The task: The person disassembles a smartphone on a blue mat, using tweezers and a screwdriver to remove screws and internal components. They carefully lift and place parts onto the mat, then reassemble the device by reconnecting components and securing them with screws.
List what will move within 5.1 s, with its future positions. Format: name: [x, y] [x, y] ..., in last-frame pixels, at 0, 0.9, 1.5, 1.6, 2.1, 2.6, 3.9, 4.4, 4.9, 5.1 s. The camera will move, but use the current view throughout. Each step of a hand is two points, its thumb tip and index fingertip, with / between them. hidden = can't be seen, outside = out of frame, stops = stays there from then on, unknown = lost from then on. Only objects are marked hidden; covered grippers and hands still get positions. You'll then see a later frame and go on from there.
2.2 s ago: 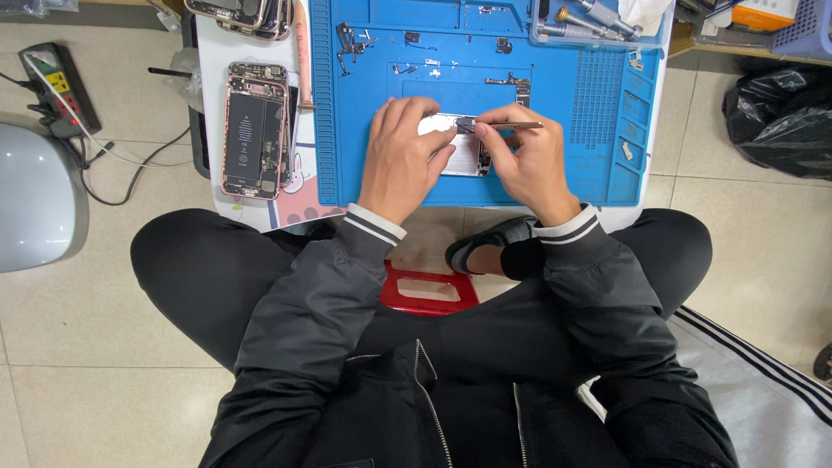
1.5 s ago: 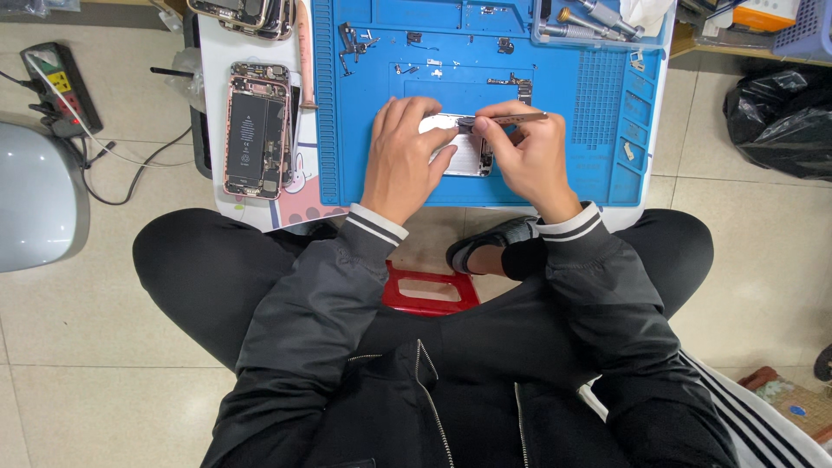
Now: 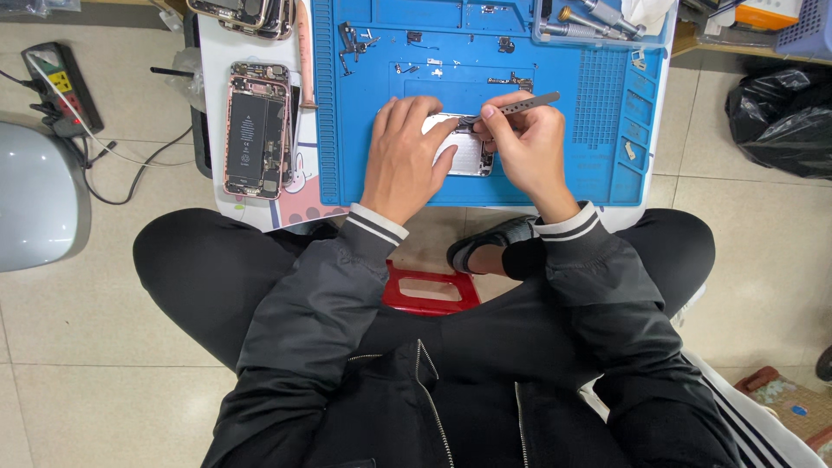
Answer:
metal tweezers with perforated handle: [517, 107] [510, 112] [509, 113] [509, 113] [513, 109] [514, 108] [471, 120] stops
right hand: [489, 109]/[481, 113] [485, 110]/[478, 114] [483, 113]/[479, 114] [483, 113]/[478, 113] [485, 110]/[478, 113] [487, 109]/[480, 112] [470, 123]/[464, 120] stops

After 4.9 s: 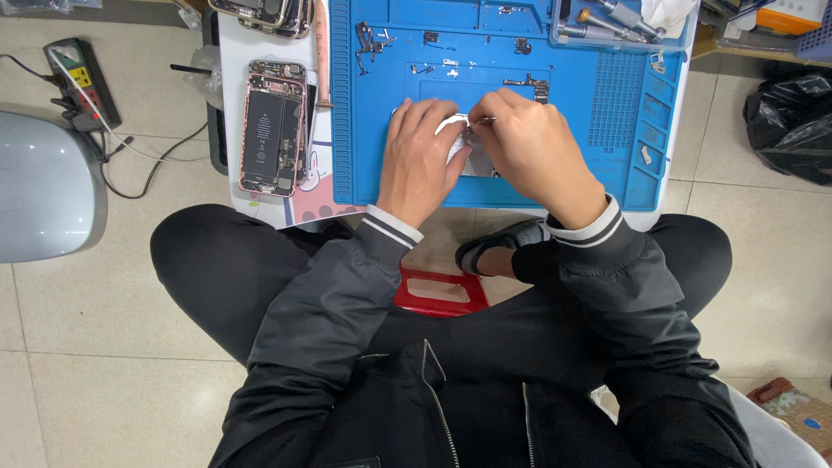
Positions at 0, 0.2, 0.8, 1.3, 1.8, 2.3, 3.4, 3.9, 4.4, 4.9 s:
metal tweezers with perforated handle: [482, 120] [482, 120] [497, 112] [526, 101] stops
right hand: [487, 122]/[480, 120] [485, 124]/[478, 120] [486, 116]/[480, 116] [500, 108]/[493, 110] [500, 107]/[493, 111] [500, 107]/[492, 112] [499, 106]/[492, 112] [502, 107]/[495, 110] [507, 104]/[505, 106] [504, 107]/[501, 112]

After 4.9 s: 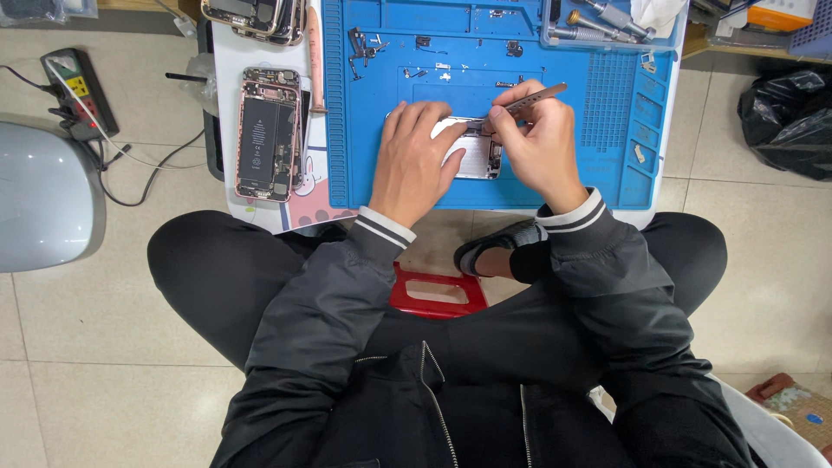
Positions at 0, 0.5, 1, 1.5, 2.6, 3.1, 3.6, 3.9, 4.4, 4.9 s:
metal tweezers with perforated handle: [523, 103] [510, 113] [513, 110] [493, 127] [503, 120] stops
right hand: [496, 108]/[494, 113] [489, 113]/[484, 111] [490, 111]/[486, 110] [488, 126]/[477, 125] [490, 120]/[483, 118] stops

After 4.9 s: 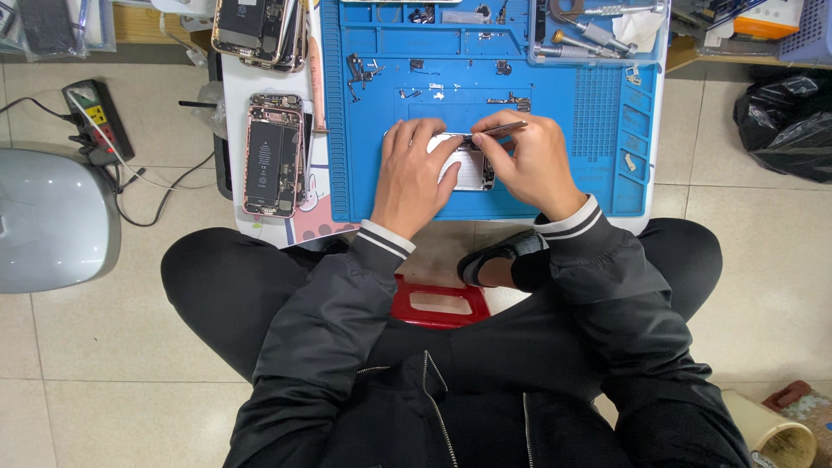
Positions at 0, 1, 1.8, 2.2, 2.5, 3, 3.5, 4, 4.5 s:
metal tweezers with perforated handle: [497, 130] [496, 131] [497, 130] [498, 129] [498, 129] [500, 130] [553, 116] [565, 138] [557, 139]
right hand: [481, 132]/[473, 129] [480, 132]/[473, 128] [480, 133]/[474, 130] [483, 132]/[475, 128] [481, 133]/[475, 128] [483, 136]/[474, 129] [523, 119]/[521, 112] [571, 140]/[559, 132] [589, 86]/[577, 77]

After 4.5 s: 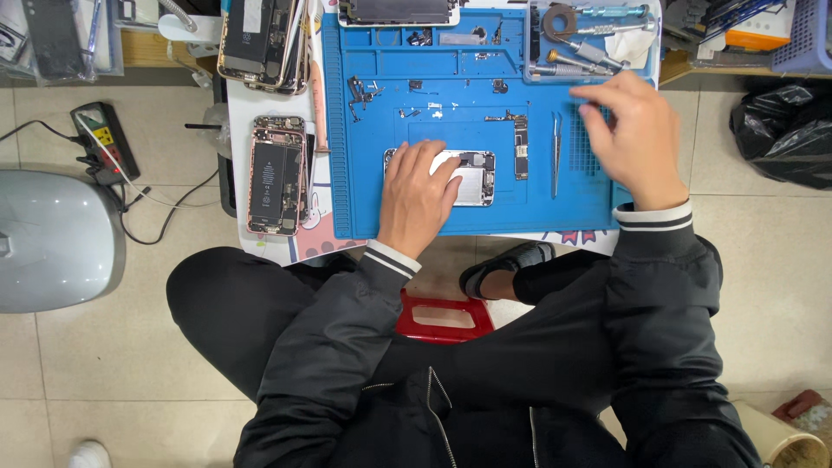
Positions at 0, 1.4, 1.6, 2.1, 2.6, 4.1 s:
metal tweezers with perforated handle: [555, 155] [536, 134] [513, 147] [491, 167] [481, 177] [498, 155]
left hand: [456, 176]/[456, 161] [464, 188]/[452, 166] [469, 194]/[452, 165] [469, 195]/[452, 167] [466, 197]/[452, 166] [461, 188]/[449, 163]
right hand: [584, 104]/[572, 95] [513, 136]/[499, 128] [491, 143]/[478, 141] [476, 160]/[465, 157] [472, 173]/[461, 169] [489, 154]/[481, 152]

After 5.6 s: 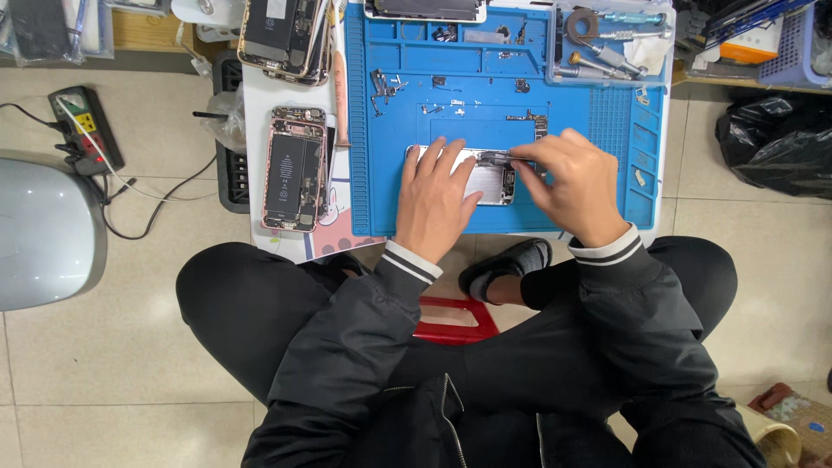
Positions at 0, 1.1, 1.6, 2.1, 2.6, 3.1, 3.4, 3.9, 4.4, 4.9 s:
metal tweezers with perforated handle: [515, 161] [519, 160] [530, 165] [539, 151] [550, 136] [560, 173] [558, 179] [555, 178] [555, 182] [541, 164]
left hand: [480, 192]/[472, 161] [475, 175]/[471, 153] [482, 164]/[480, 160] [487, 164]/[487, 160] [490, 168]/[492, 161] [492, 167]/[493, 161] [491, 168]/[494, 160] [490, 166]/[493, 161] [490, 168]/[494, 161] [489, 174]/[482, 163]
right hand: [521, 155]/[514, 154] [518, 156]/[513, 157] [521, 162]/[515, 160] [547, 175]/[528, 126] [537, 133]/[534, 128] [524, 164]/[520, 164] [521, 170]/[516, 171] [518, 169]/[513, 170] [518, 173]/[512, 174] [523, 158]/[517, 156]

